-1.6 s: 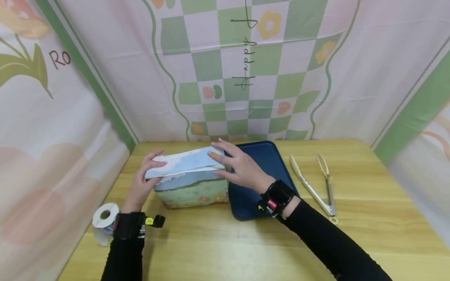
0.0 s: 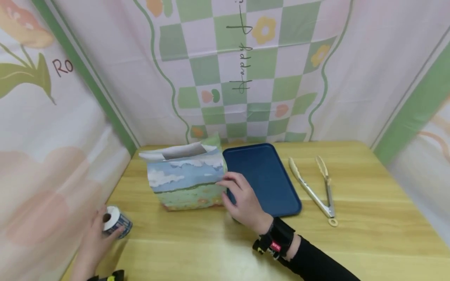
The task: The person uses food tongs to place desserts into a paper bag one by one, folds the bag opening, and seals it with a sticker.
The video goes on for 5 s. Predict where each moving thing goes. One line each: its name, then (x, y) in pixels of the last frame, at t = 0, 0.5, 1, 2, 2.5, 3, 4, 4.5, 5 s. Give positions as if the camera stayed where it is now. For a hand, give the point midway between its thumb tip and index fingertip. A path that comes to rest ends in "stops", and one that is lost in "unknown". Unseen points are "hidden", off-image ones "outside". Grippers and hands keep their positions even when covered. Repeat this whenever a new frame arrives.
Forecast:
roll of blue stickers: (116, 222) (119, 224) (155, 223) (193, 218) (193, 217) (193, 217) (181, 216) (150, 219) (123, 226)
blue sticker: hidden hidden hidden hidden hidden (203, 220) (197, 223) (208, 214) (236, 173)
left hand: (118, 216) (124, 221) (161, 222) (200, 212) (199, 211) (200, 212) (186, 209) (152, 215) (127, 226)
right hand: (226, 189) (217, 202) (208, 213) (207, 215) (207, 214) (208, 216) (207, 225) (221, 210) (252, 167)

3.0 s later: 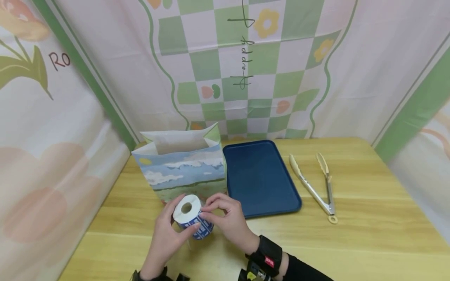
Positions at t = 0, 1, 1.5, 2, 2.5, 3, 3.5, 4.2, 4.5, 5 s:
landscape-print paper bag: (184, 167) (184, 167) (184, 167) (184, 167) (184, 167) (184, 169) (187, 174) stops
roll of blue stickers: (193, 216) (181, 214) (149, 217) (122, 223) (109, 220) stops
blue sticker: (203, 218) (197, 221) (208, 212) (237, 171) (240, 132) (221, 121) (215, 133) (214, 135) (215, 134) (220, 137)
left hand: (200, 209) (185, 206) (151, 212) (126, 223) (124, 189) (156, 150) (164, 155) (165, 161) (163, 169) (172, 172)
right hand: (208, 215) (207, 223) (221, 208) (252, 165) (247, 143) (223, 139) (223, 150) (223, 152) (224, 156) (226, 162)

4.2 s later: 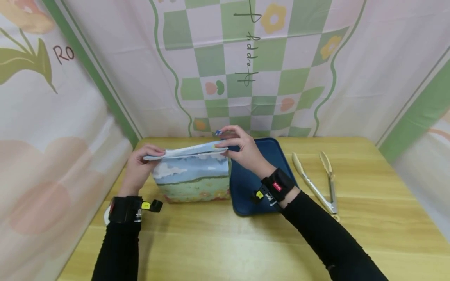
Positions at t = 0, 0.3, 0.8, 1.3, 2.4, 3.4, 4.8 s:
blue sticker: (218, 133) (219, 131) (224, 134) (219, 142) (193, 173) (193, 174) (193, 166)
left hand: (169, 158) (166, 165) (175, 168) (178, 165) stops
right hand: (227, 150) (228, 153) (229, 159) (226, 145) (197, 160) (198, 166) unknown

